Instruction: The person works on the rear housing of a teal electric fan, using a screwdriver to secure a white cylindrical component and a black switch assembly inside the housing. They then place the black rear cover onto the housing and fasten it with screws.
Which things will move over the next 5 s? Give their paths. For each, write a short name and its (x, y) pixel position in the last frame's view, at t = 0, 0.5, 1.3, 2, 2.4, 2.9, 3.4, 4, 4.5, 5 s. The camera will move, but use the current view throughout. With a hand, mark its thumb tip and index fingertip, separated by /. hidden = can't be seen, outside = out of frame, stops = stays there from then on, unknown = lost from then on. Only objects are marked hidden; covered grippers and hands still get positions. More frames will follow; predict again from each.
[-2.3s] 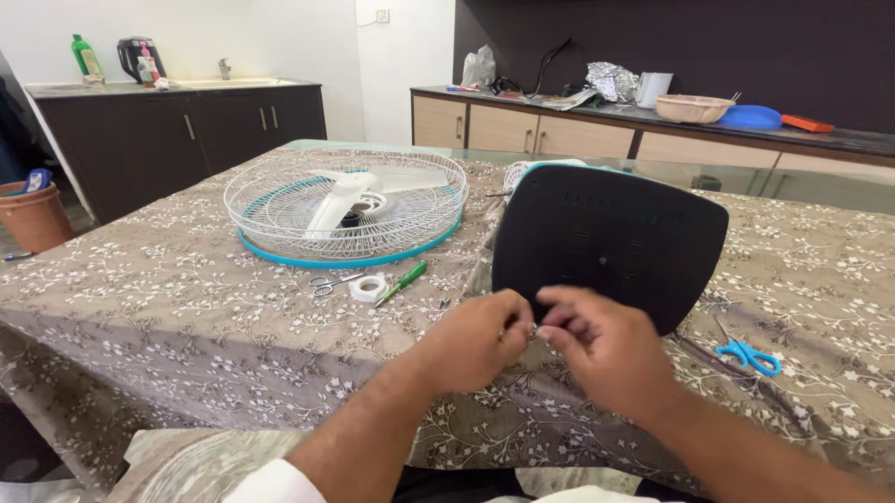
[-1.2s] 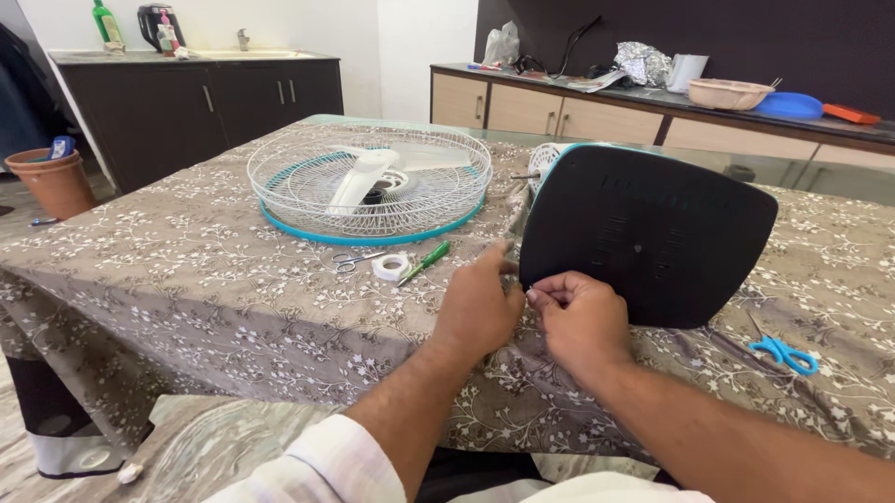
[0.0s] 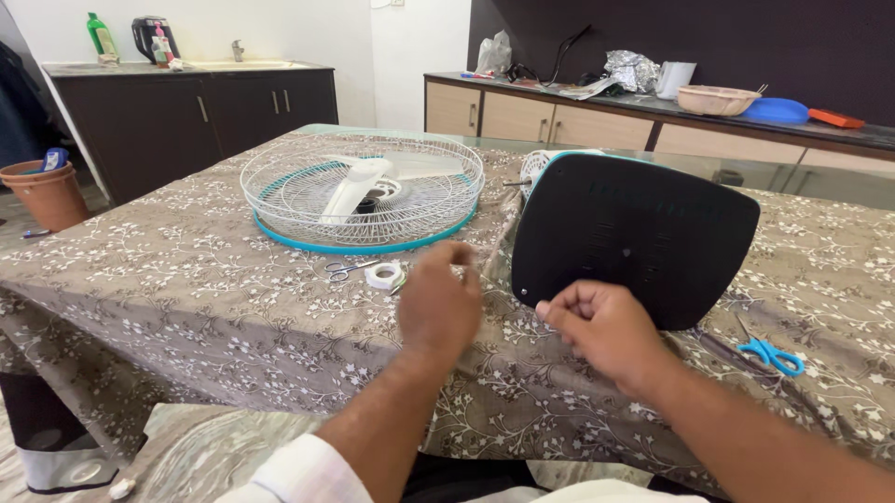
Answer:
green screwdriver: (422, 270) (424, 270) (425, 228) (591, 317) (600, 276) (584, 270) (539, 349) (540, 352) (539, 345) (550, 330)
left hand: (471, 270)/(468, 261) (401, 297)/(390, 296) (404, 257)/(389, 267) (516, 332)/(511, 327) (504, 275)/(486, 237) (528, 308)/(517, 262) (523, 301)/(522, 265) (522, 299)/(525, 264) (523, 299)/(526, 268) (521, 302)/(516, 265)
right hand: (540, 310)/(549, 322) (545, 317)/(552, 328) (552, 313)/(557, 323) (642, 272)/(594, 301) (635, 290)/(625, 286) (581, 291)/(574, 288) (534, 339)/(526, 356) (538, 343)/(526, 351) (545, 331)/(528, 338) (555, 313)/(544, 323)

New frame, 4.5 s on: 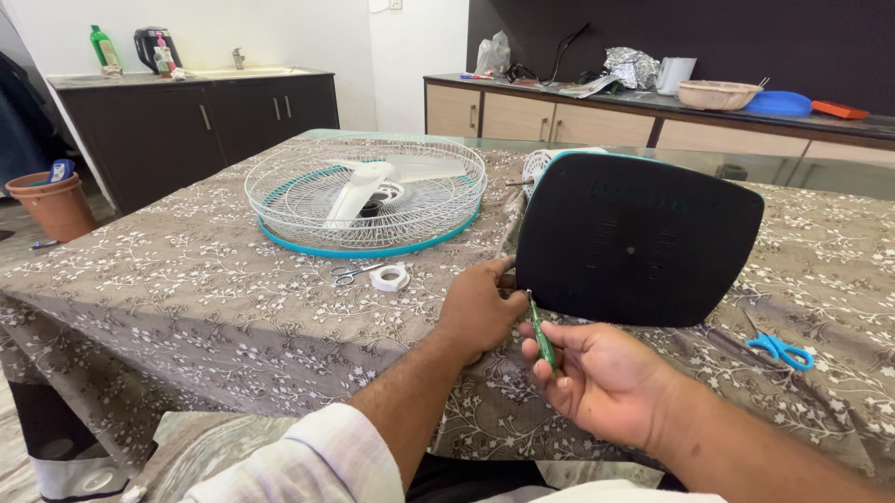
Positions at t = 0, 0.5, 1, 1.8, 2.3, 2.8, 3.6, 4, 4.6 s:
green screwdriver: (541, 340) (552, 325) (547, 316) (548, 335) (554, 329) stops
right hand: (547, 326)/(530, 334) (557, 309)/(546, 319) (554, 294)/(545, 311) (541, 310)/(542, 322) (546, 311)/(553, 324) (551, 312)/(540, 317) (549, 307)/(543, 320) (543, 309)/(543, 320) (537, 311)/(547, 326)

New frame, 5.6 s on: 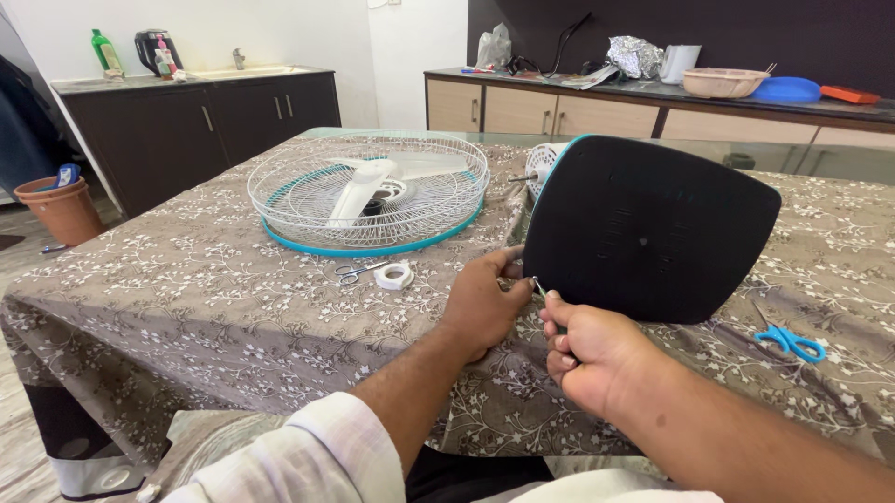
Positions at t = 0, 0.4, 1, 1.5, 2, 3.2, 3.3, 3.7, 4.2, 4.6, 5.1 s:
green screwdriver: (551, 310) (547, 307) (560, 329) (557, 325) (598, 279) (592, 306) stops
small silver screw: hidden hidden hidden hidden hidden hidden hidden hidden hidden (535, 191) (568, 173)
left hand: (532, 284)/(527, 250) (534, 287)/(530, 255) (537, 293)/(536, 264) (533, 292)/(531, 263) (512, 279)/(509, 238) (464, 284)/(456, 283) (446, 283)/(453, 275) (444, 279)/(437, 268) (450, 274)/(446, 271) (534, 197)/(525, 190) (572, 184)/(563, 172)
right hand: (554, 293)/(548, 312) (554, 298)/(544, 311) (544, 301)/(547, 312) (556, 304)/(544, 310) (571, 291)/(589, 313) (567, 332)/(593, 331) (567, 332)/(592, 333) (567, 330)/(593, 330) (570, 331)/(594, 330) (571, 332)/(595, 333) (577, 333)/(594, 331)

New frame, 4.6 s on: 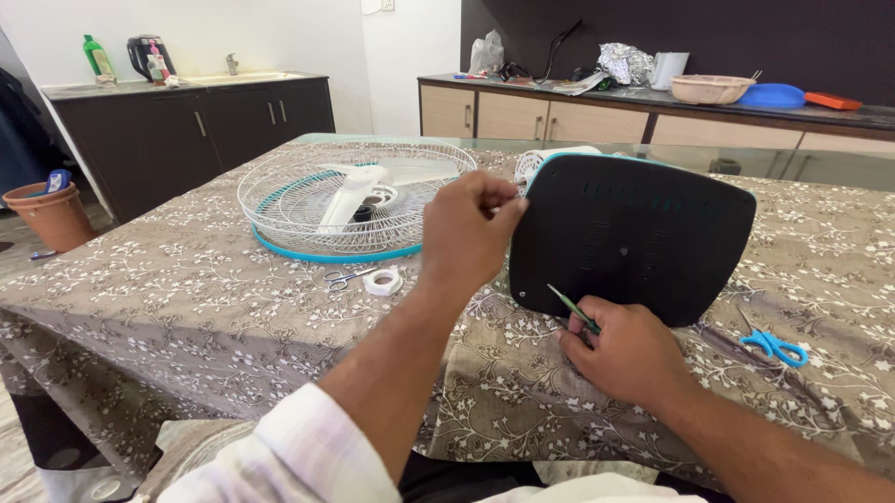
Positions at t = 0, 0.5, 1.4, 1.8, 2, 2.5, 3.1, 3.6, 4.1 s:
green screwdriver: (578, 312) (578, 311) (580, 312) (594, 253) (583, 223) (582, 227) (577, 224) (564, 221) (576, 218)
small silver screw: (520, 197) (553, 180) stops
left hand: (519, 203)/(511, 196) (557, 191)/(548, 178) (560, 180)/(552, 177) (550, 179)/(544, 162) (547, 177)/(546, 163) stops
right hand: (557, 336)/(581, 337) (563, 337)/(579, 335) (557, 334)/(582, 336) (593, 267)/(591, 277) (582, 222)/(578, 231) (583, 205)/(562, 221) (573, 192)/(566, 214) (565, 201)/(549, 201) (567, 192)/(559, 205)

